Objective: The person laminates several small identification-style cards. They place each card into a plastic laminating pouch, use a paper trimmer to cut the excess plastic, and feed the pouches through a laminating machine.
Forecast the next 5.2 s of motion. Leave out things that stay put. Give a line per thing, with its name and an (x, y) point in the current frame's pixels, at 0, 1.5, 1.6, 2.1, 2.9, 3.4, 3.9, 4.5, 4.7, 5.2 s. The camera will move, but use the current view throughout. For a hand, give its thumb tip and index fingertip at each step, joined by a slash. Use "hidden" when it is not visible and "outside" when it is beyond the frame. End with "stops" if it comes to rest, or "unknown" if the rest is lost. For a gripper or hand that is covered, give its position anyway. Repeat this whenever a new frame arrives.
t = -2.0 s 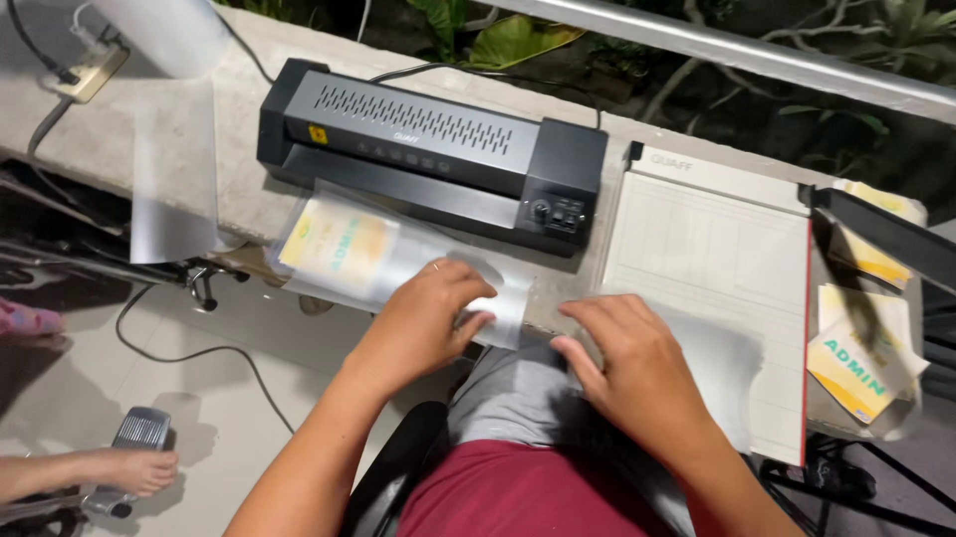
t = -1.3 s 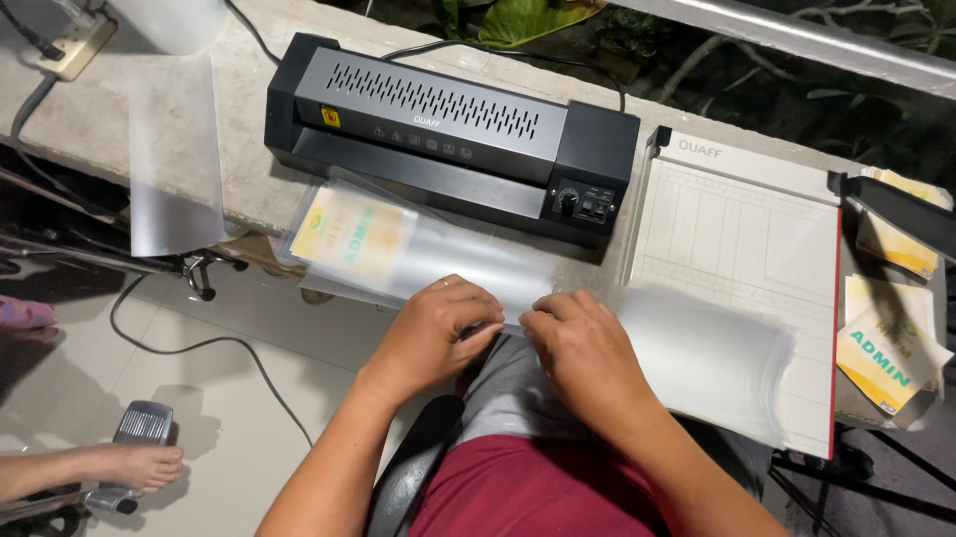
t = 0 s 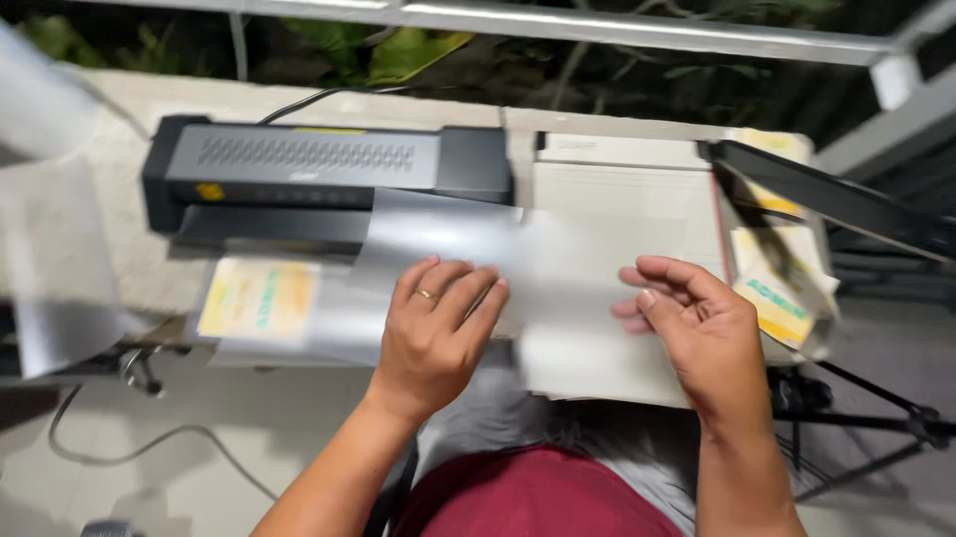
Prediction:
clear laminating pouch strip: (523, 272) (710, 216) stops
left hand: (479, 297)/(500, 286) (706, 238)/(703, 207) (705, 238)/(703, 207) (711, 231)/(706, 194) (719, 226)/(710, 183) (715, 227)/(705, 190) stops
right hand: (643, 294)/(640, 266) (752, 257)/(755, 229) (723, 253)/(719, 218) (720, 246)/(726, 210) (721, 240)/(726, 202) stops

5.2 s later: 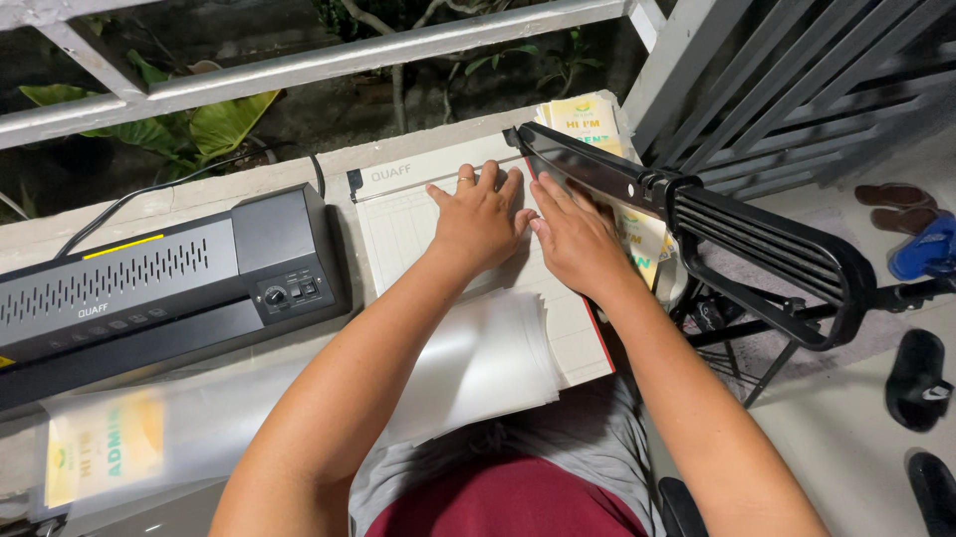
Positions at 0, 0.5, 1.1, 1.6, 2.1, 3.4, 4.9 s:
black paper trimmer blade arm: (681, 198) (681, 198) (681, 198) (662, 270) (607, 313) (598, 311) (598, 311)
clear laminating pouch strip: (526, 201) (526, 202) (517, 198) (515, 200) (480, 214) (453, 200) (385, 391)
cut half of clear laminating pouch: hidden hidden hidden hidden (609, 184) (653, 121) (389, 386)
left hand: (525, 213)/(515, 179) (525, 213)/(514, 179) (527, 212)/(513, 176) (529, 211)/(508, 177) (531, 213)/(510, 181) (452, 193)/(458, 156) (254, 458)/(252, 462)
right hand: (537, 224)/(534, 185) (537, 224)/(534, 185) (585, 199)/(590, 177) (783, 233)/(675, 294) (608, 337)/(628, 378) (722, 109)/(736, 101) (374, 435)/(357, 405)

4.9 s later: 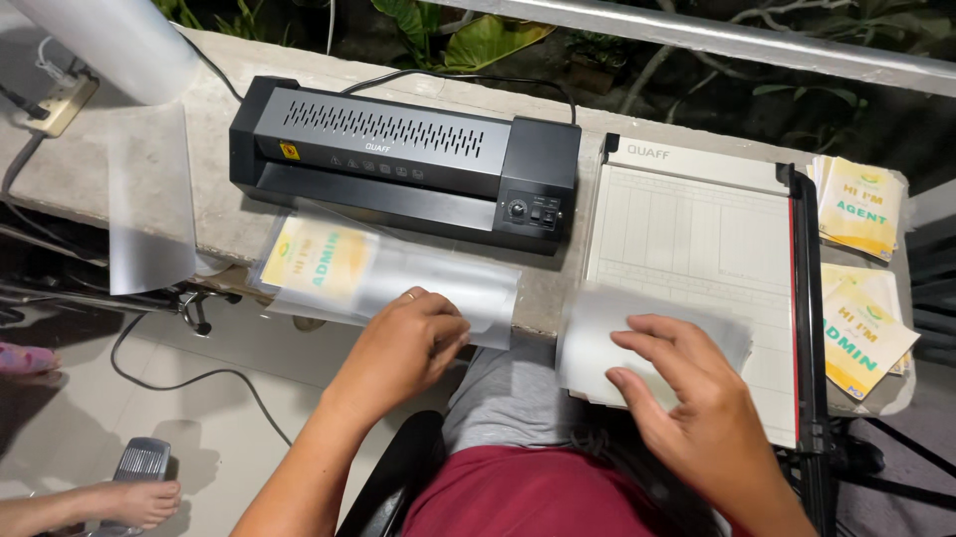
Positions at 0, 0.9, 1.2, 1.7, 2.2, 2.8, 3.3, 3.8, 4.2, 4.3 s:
black paper trimmer blade arm: (811, 373) (811, 373) (811, 373) (822, 401) (869, 390) outside stops
clear laminating pouch strip: (406, 283) (641, 306) (713, 292) (723, 289) (721, 285) (730, 271) (760, 271) (786, 256) (794, 249) (796, 248)
left hand: (468, 336)/(459, 338) (636, 275)/(650, 197) (702, 236)/(711, 238) (725, 232)/(727, 246) (717, 236)/(716, 253) (728, 228)/(728, 234) (775, 220)/(772, 220) (775, 251)/(777, 227) (784, 247)/(782, 212) (784, 247)/(781, 210)
right hand: (618, 375)/(612, 341) (791, 305)/(802, 260) (926, 349)/(902, 326) (798, 400)/(826, 373) (825, 376)/(860, 362) (855, 313)/(854, 308) (856, 312)/(866, 299) (860, 278)/(838, 279) (870, 265)/(838, 274) (875, 262)/(841, 273)

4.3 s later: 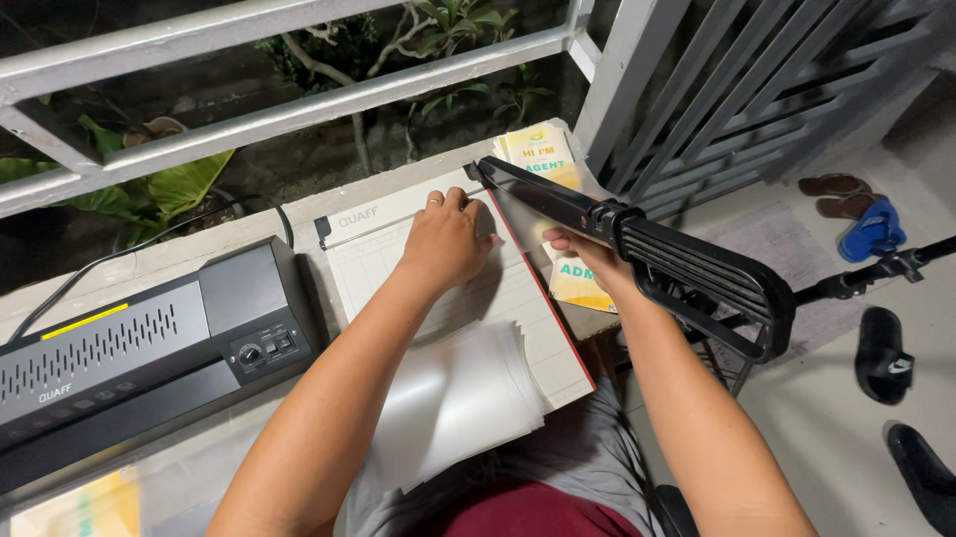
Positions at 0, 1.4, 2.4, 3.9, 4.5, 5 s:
black paper trimmer blade arm: (624, 225) (624, 225) (622, 317) (600, 350) (626, 262) (626, 262)
clear laminating pouch strip: (505, 231) (501, 235) (495, 233) (459, 249) (456, 239) (416, 245)
cut half of clear laminating pouch: hidden hidden hidden (577, 213) (577, 213) (581, 190)
left hand: (491, 239)/(476, 209) (506, 247)/(475, 207) (498, 243)/(473, 215) (502, 246)/(479, 214) (498, 239)/(473, 205) (436, 239)/(425, 195)
right hand: (559, 210)/(549, 228) (679, 182)/(632, 172) (691, 367)/(660, 391) (609, 397)/(595, 312) (604, 211)/(622, 190) (615, 204)/(611, 188)

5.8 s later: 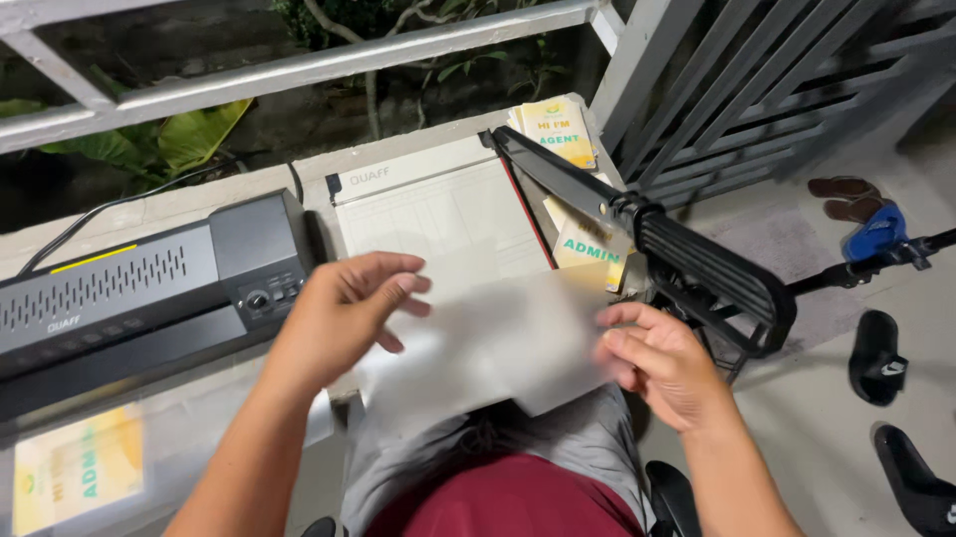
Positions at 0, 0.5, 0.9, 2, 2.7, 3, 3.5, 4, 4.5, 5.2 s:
clear laminating pouch strip: (441, 336) (444, 347) (434, 355) (404, 368) hidden hidden hidden hidden hidden hidden
clear laminating pouch strip: (209, 421) (209, 421) (209, 421) (201, 437) (331, 362) (481, 287) (522, 212) (520, 205) (517, 195) (520, 194)
cut half of clear laminating pouch: (545, 340) (474, 339) (438, 357) (410, 365) hidden hidden hidden hidden hidden hidden
left hand: (416, 282)/(423, 267) (395, 317)/(397, 289) (379, 334)/(378, 297) (201, 456)/(204, 451) (349, 451)/(333, 415) (413, 294)/(399, 273) (487, 234)/(478, 208) (506, 215)/(483, 191) (507, 200)/(483, 179) (515, 202)/(493, 167)
right hand: (609, 337)/(603, 319) (518, 336)/(525, 310) (492, 329)/(492, 268) (417, 372)/(399, 352) (432, 331)/(423, 308) (605, 249)/(594, 249) (645, 148)/(605, 164) (585, 197)/(596, 169) (566, 192)/(576, 172) (553, 204)/(553, 217)

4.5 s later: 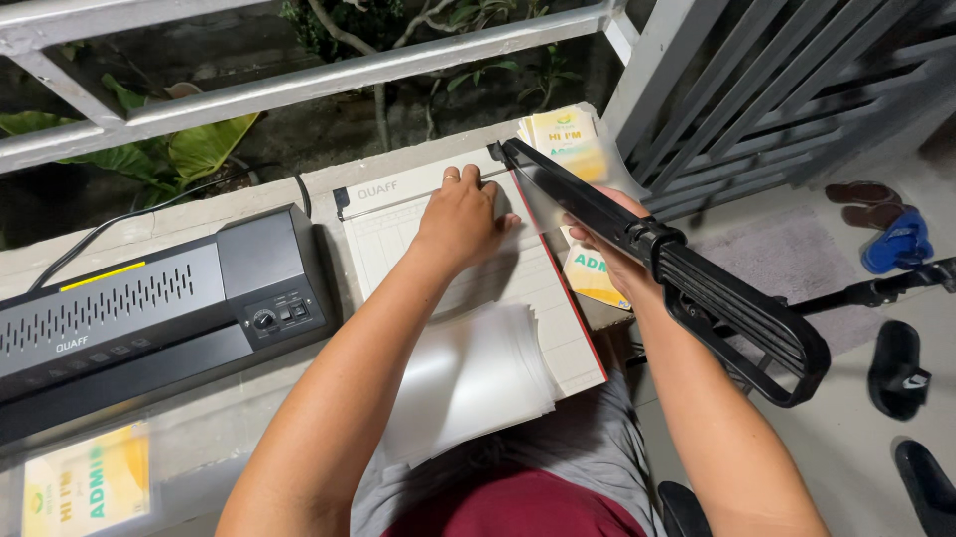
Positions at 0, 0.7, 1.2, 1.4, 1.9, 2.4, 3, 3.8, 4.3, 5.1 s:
black paper trimmer blade arm: (654, 243) (654, 243) (654, 243) (654, 243) (654, 243) (654, 243) (654, 243) (650, 337) (601, 314) (592, 325)
clear laminating pouch strip: (523, 210) (527, 209) (528, 208) (529, 209) (529, 209) (527, 210) (525, 209) (524, 217) (472, 225) (469, 223)
left hand: (512, 219)/(488, 197) (521, 220)/(498, 184) (521, 220)/(498, 183) (522, 219)/(499, 184) (524, 220)/(501, 183) (522, 220)/(499, 182) (521, 218)/(498, 182) (530, 234)/(499, 178) stops
right hand: (572, 211)/(583, 190) (560, 222)/(559, 233) (548, 230)/(548, 226) (548, 231)/(547, 226) (550, 232)/(549, 224) (549, 228)/(549, 221) (596, 225)/(583, 228) (703, 391)/(687, 410) (591, 375)/(568, 315) (610, 387)/(581, 335)

